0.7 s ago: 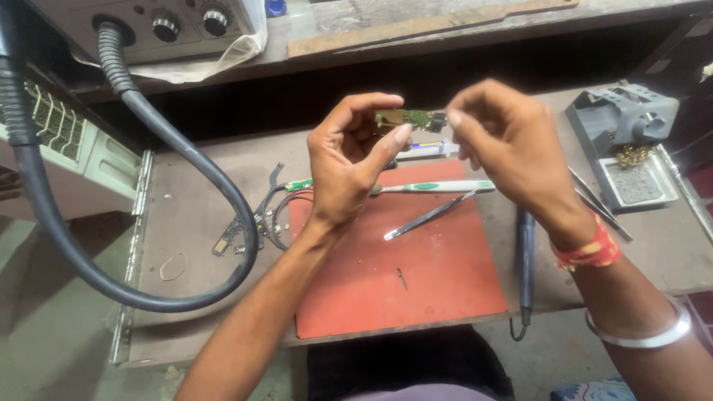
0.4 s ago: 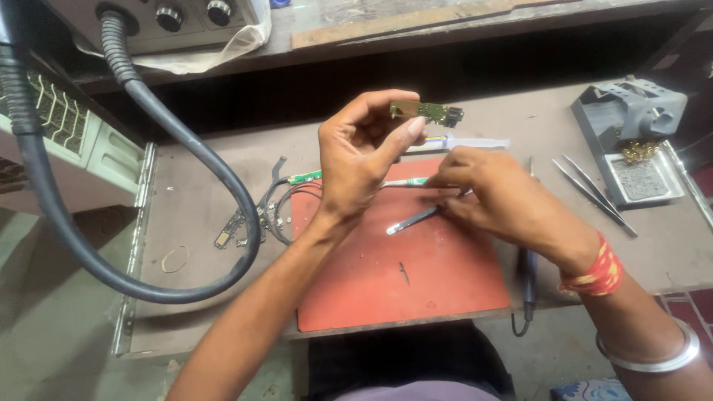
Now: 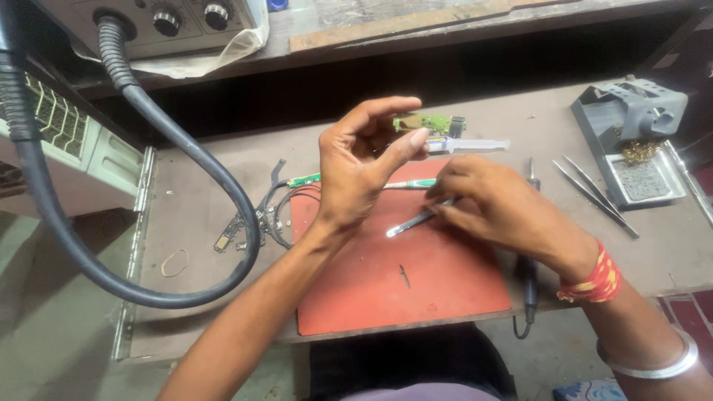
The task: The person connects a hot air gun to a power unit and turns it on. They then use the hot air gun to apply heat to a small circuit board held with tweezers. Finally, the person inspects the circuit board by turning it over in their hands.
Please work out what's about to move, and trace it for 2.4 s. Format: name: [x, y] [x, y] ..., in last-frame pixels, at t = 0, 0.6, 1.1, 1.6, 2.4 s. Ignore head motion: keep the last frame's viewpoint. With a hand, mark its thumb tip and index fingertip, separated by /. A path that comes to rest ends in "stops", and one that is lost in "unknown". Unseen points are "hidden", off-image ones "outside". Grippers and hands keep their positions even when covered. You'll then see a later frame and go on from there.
small green circuit board: [430, 125] [431, 163] [421, 163] [418, 169] [418, 171]
left hand: [420, 139]/[414, 107] [412, 170]/[420, 153] [396, 154]/[402, 174] [398, 168]/[400, 165] [400, 178]/[401, 166]
right hand: [435, 214]/[432, 201] [462, 172]/[457, 154] [448, 168]/[443, 153] [442, 174]/[437, 160] [441, 174]/[438, 162]

